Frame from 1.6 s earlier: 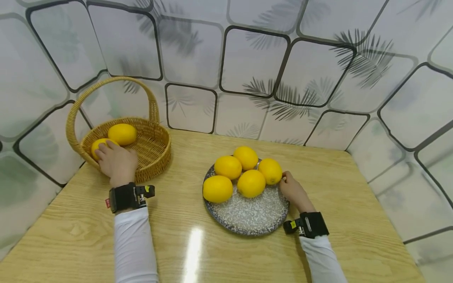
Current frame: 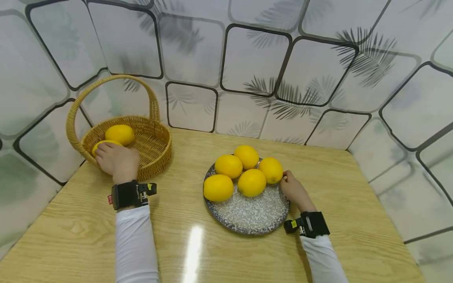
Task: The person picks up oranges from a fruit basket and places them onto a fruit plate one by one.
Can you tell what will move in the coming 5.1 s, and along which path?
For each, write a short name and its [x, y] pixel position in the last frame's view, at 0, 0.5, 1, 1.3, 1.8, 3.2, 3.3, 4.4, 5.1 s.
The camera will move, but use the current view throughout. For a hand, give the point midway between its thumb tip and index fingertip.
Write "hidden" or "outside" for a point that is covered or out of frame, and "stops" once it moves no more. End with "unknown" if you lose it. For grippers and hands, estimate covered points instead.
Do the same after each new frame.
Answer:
yellow citrus fruit: [108, 149] [122, 148] [135, 149] [140, 149] [147, 148] [154, 137] [154, 137] [184, 144] [198, 151]
left hand: [116, 144] [121, 145] [134, 148] [138, 148] [145, 146] [154, 135] [154, 135] [185, 141] [200, 149]

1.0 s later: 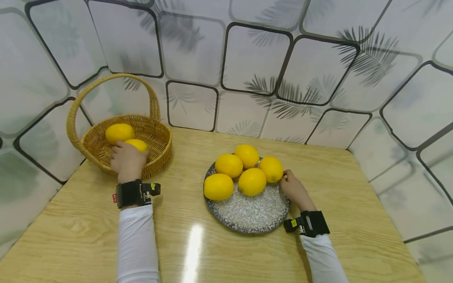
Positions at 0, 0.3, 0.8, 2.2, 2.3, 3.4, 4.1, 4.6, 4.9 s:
yellow citrus fruit: [135, 148] [140, 148] [147, 147] [155, 136] [155, 136] [185, 144] [198, 150] [207, 153] [211, 157]
left hand: [134, 147] [139, 147] [145, 145] [154, 135] [154, 134] [185, 140] [201, 148] [210, 152] [214, 156]

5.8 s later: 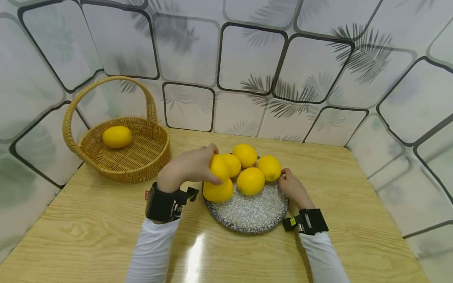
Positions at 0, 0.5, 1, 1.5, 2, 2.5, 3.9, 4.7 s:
yellow citrus fruit: [218, 168] [233, 175] [234, 173] [235, 173] [238, 175] [238, 175] [235, 176] [233, 176]
yellow citrus fruit: [218, 190] [220, 198] [220, 199] [221, 201] [223, 204] stops
left hand: [221, 167] [235, 175] [236, 169] [237, 170] [239, 170] [239, 171] [236, 168] [235, 169]

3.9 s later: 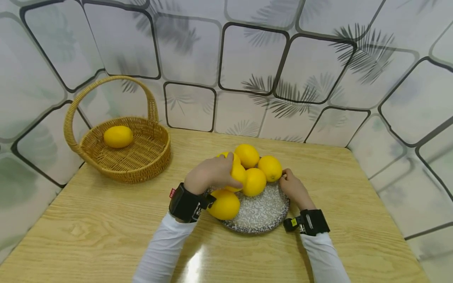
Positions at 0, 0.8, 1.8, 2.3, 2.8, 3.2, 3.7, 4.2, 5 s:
yellow citrus fruit: [236, 176] [234, 177] [228, 187] stops
yellow citrus fruit: [224, 205] [224, 206] [256, 211] [262, 214] [269, 213] [264, 213] stops
left hand: [237, 169] [236, 169] [235, 177] [235, 176] [236, 173] [235, 168] [229, 164] [178, 141] [133, 140]

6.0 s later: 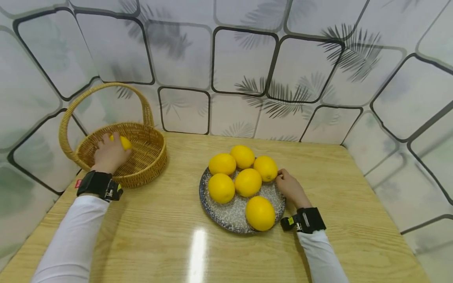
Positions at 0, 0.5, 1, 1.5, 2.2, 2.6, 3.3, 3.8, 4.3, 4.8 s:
yellow citrus fruit: [120, 145] [120, 146] [120, 149] [121, 151] [127, 147] [135, 136] [195, 168] [223, 202] [230, 211] [233, 212]
left hand: [124, 141] [123, 142] [123, 145] [123, 147] [129, 146] [138, 135] [197, 169] [228, 202] [236, 211] [238, 212]

